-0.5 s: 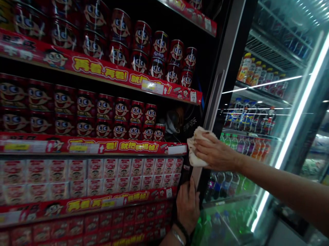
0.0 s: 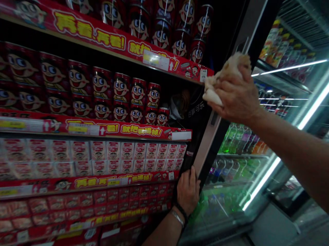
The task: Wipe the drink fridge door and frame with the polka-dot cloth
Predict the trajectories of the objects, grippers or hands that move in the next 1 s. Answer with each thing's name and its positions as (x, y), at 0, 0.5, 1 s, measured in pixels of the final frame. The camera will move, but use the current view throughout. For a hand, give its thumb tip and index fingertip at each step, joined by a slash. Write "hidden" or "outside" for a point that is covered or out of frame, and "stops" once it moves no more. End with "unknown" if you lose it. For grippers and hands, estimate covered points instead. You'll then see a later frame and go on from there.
white polka-dot cloth: (226, 77) (188, 197) (203, 150)
left hand: (196, 182)/(193, 169) outside/(159, 238) outside/(162, 241)
right hand: (207, 106)/(207, 91) (189, 217)/(184, 201) (198, 174)/(195, 162)

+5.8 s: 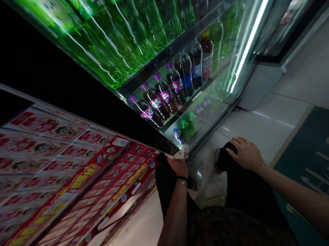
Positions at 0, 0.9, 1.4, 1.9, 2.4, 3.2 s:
white polka-dot cloth: (180, 153) (186, 158) (197, 158) (210, 189) (208, 191) (205, 188)
left hand: (178, 155)/(174, 152) (185, 155)/(185, 157) (201, 163)/(200, 157) (200, 184)/(202, 176) (204, 193)/(196, 175) (193, 189)/(194, 185)
right hand: (228, 148)/(229, 142) (225, 146)/(227, 141) (227, 146)/(229, 141) (210, 170)/(209, 171) (211, 178)/(207, 169) (208, 188)/(212, 185)

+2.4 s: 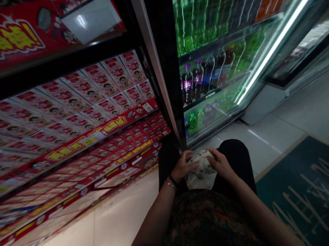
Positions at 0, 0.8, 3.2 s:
white polka-dot cloth: (202, 167) (200, 164) (212, 130)
left hand: (199, 166)/(194, 155) (190, 164)/(191, 161) unknown
right hand: (207, 158)/(205, 152) (203, 163)/(206, 163) (209, 126)/(209, 123)

